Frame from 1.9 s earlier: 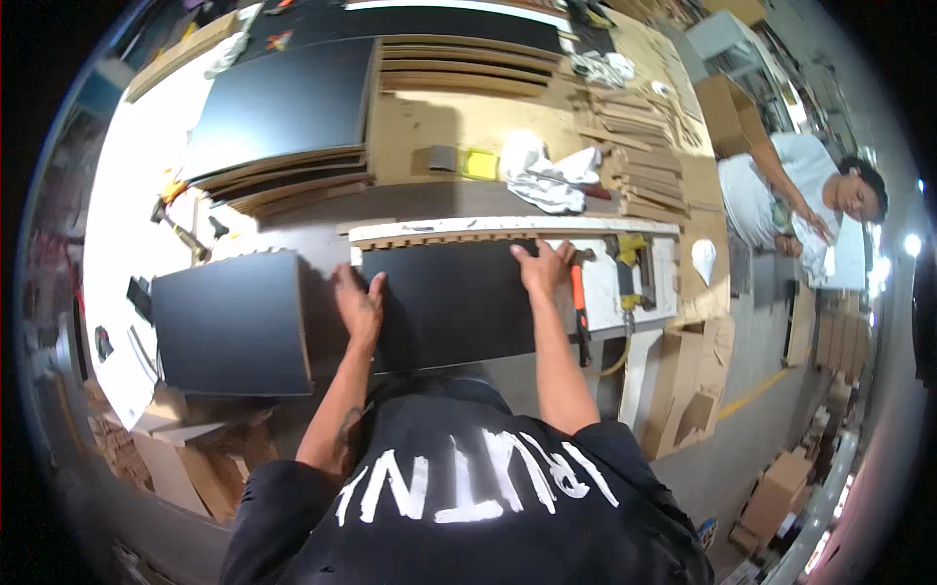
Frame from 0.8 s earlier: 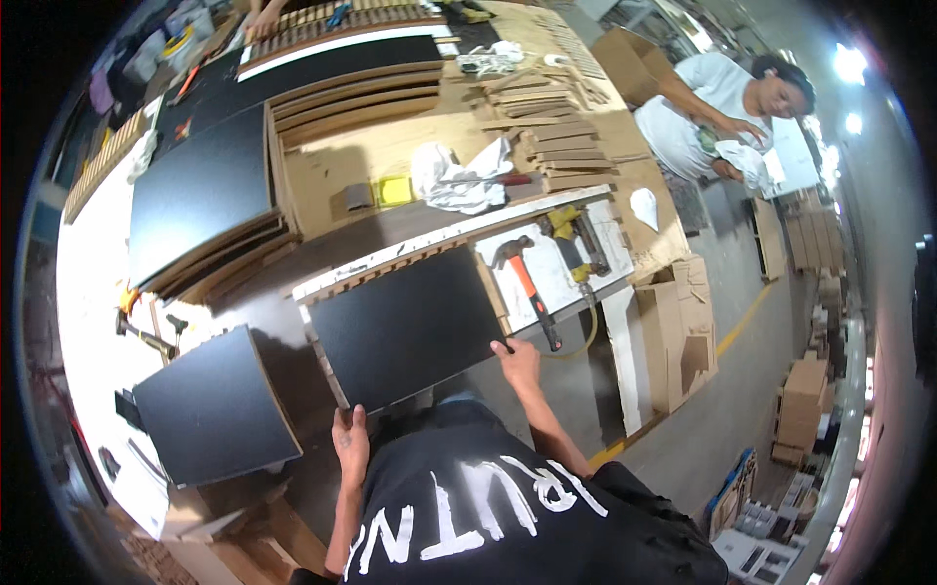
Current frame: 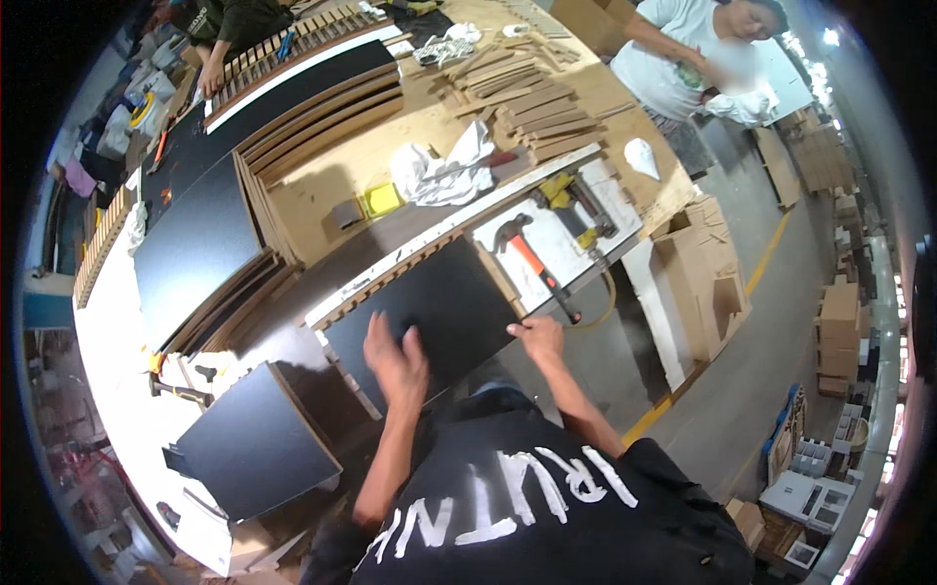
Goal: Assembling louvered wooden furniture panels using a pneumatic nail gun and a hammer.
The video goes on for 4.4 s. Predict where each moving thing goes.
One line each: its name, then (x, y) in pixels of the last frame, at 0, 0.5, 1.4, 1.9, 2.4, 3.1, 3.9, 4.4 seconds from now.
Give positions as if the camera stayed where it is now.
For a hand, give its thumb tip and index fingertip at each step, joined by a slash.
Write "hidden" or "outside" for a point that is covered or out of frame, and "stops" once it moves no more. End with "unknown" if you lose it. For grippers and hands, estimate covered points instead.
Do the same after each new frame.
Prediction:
black panel with wooden slats: (425, 322) (418, 340) stops
yellow pneumatic nail gun: (575, 209) (575, 209) (602, 218) (503, 257) (497, 251) (496, 247) (534, 248) (509, 250)
left hand: (410, 336)/(379, 320) (425, 276)/(394, 258) (424, 274)/(397, 257) (433, 269)/(405, 253) (436, 270)/(407, 252) (437, 268)/(409, 252) (480, 304)/(450, 273) (353, 342)/(316, 347)
right hand: (509, 328)/(523, 334) (507, 340)/(521, 341) (595, 211)/(599, 210) (490, 259)/(499, 266) (486, 252)/(494, 259) (484, 249)/(493, 255) (568, 226)/(545, 226) (494, 249)/(499, 252)

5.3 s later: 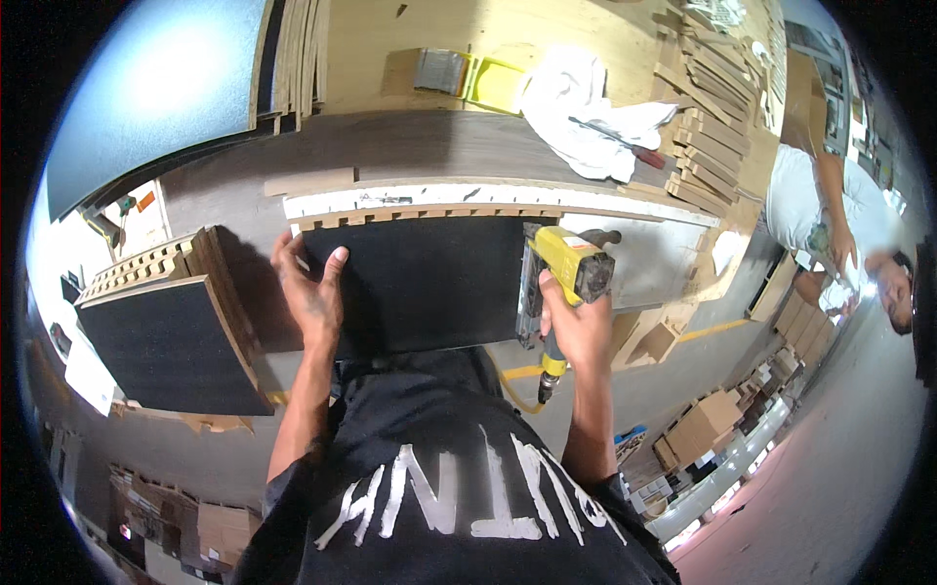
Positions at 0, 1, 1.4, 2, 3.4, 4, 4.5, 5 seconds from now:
yellow pneumatic nail gun: (559, 278) (526, 272) (509, 268) (480, 267) (420, 264) (398, 266) (375, 262) (355, 259)
left hand: (346, 249)/(296, 230) (347, 252)/(303, 238) (345, 250)/(305, 237) (348, 251)/(308, 238) (350, 250)/(311, 234) stops
right hand: (545, 273)/(545, 273) (510, 277)/(511, 284) (493, 281)/(493, 280) (460, 285)/(466, 281) (402, 282)/(418, 287) (378, 286)/(397, 287) (358, 287)/(378, 287) (342, 290)/(361, 283)

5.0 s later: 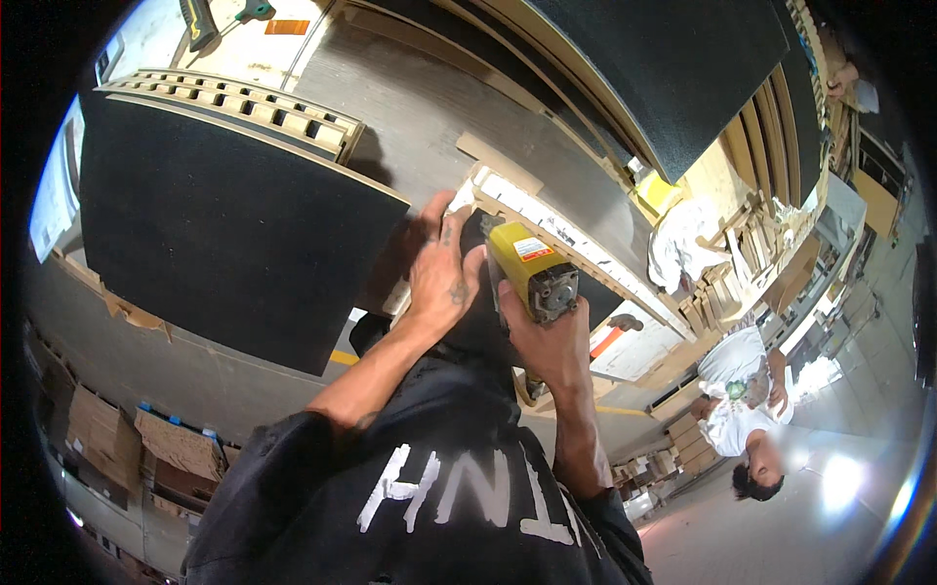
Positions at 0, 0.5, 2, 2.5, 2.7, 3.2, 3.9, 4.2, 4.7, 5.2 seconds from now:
yellow pneumatic nail gun: (529, 271) (521, 263) (562, 387) (542, 423) (533, 473) (515, 387) (447, 357) (441, 362) (461, 366) (463, 364)
left hand: (476, 250)/(466, 207) (476, 250)/(470, 209) (440, 153)/(433, 141) (420, 297)/(388, 278) (408, 302)/(387, 285) (434, 316)/(405, 299) (436, 320)/(410, 304) (436, 318)/(410, 303) (449, 326)/(439, 313) (448, 326)/(438, 316)
right hand: (505, 290)/(513, 290) (500, 286)/(508, 284) (550, 409)/(558, 389) (528, 443)/(542, 420) (513, 499)/(532, 464) (500, 407)/(511, 382) (441, 373)/(449, 354) (436, 377)/(441, 358) (455, 382)/(461, 364) (455, 376)/(465, 361)

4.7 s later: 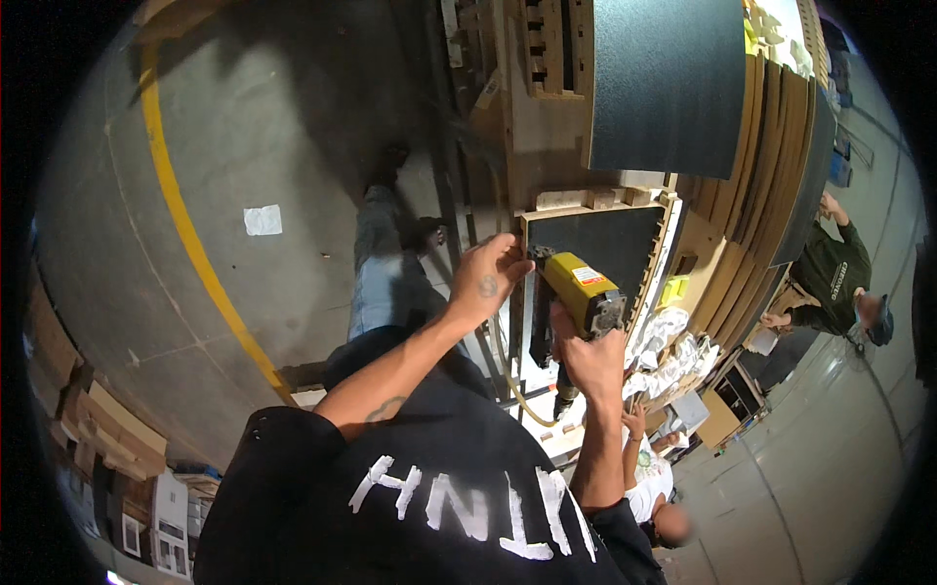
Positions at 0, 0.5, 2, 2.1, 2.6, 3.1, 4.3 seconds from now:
yellow pneumatic nail gun: (575, 298) (578, 297) (577, 297) (579, 298) (581, 313) (579, 313) (571, 339)
left hand: (535, 264)/(523, 249) (535, 264)/(527, 249) (545, 249)/(536, 234) (542, 249)/(534, 234) (538, 278)/(524, 261) (547, 284)/(532, 265) (532, 304)/(524, 292)
right hand: (558, 311)/(561, 300) (562, 305)/(563, 300) (573, 294)/(572, 284) (572, 296)/(570, 285) (574, 313)/(576, 308) (570, 312)/(572, 310) (558, 347)/(564, 331)

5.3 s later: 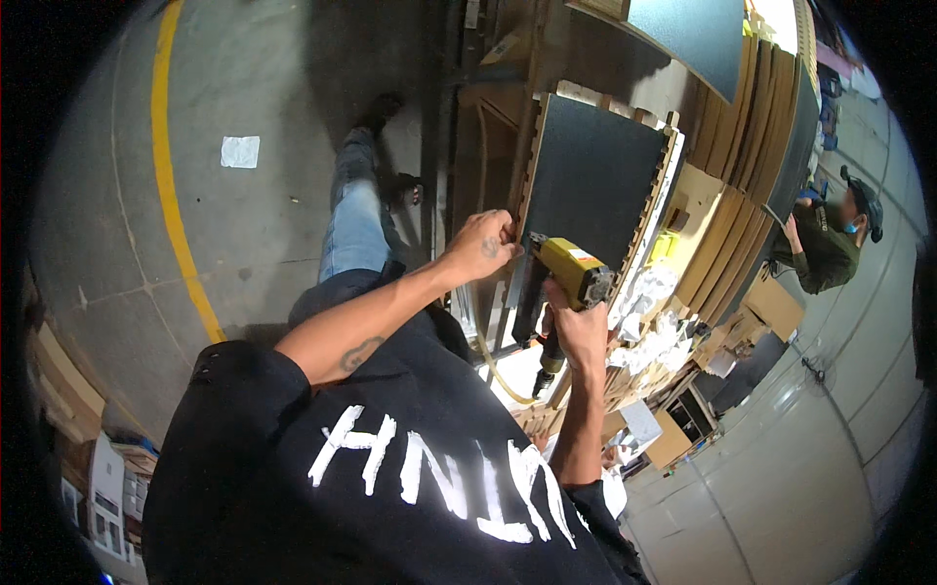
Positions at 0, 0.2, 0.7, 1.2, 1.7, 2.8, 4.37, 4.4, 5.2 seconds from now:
yellow pneumatic nail gun: (564, 279) (565, 277) (569, 285) (562, 337) (558, 296) (550, 313) (540, 330) (541, 334) (532, 344)
left hand: (518, 252)/(507, 240) (519, 249)/(510, 238) (522, 256)/(507, 239) (515, 264)/(500, 247) (516, 265)/(506, 253) (502, 275)/(502, 270) (506, 297)/(499, 286) (506, 299)/(500, 289) (487, 285)/(499, 289)
right hand: (550, 285)/(553, 277) (550, 282)/(554, 277) (559, 291)/(558, 287) (552, 340)/(554, 342) (545, 298)/(546, 291) (537, 316)/(535, 316) (528, 338)/(535, 321) (528, 340)/(535, 324) (518, 348)/(523, 337)

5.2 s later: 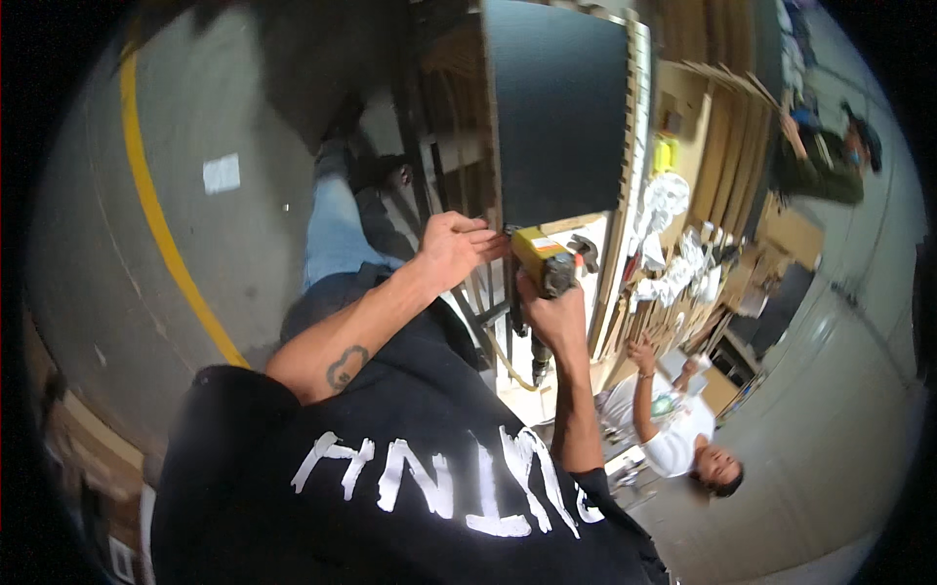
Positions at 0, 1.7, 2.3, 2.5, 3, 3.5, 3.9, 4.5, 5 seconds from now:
black panel with wooden slats: (561, 117) (561, 117) (517, 115) (519, 114) (629, 121) (657, 140) (744, 160) (740, 145) (740, 153)
yellow pneumatic nail gun: (539, 268) (572, 330) (572, 330) (572, 330) (572, 330) (572, 330) (572, 330) (572, 330) hidden
claw hammer with orange and black handle: (583, 257) (583, 257) (583, 257) (583, 257) (583, 257) (583, 257) (583, 257) (560, 265) (788, 365)
right hand: (524, 275)/(528, 266) (486, 241)/(462, 232) (502, 239)/(464, 224) (504, 237)/(465, 224) (639, 262)/(625, 254) (653, 249)/(659, 255) (770, 193)/(800, 191) (551, 256)/(559, 265) (766, 346)/(758, 348)

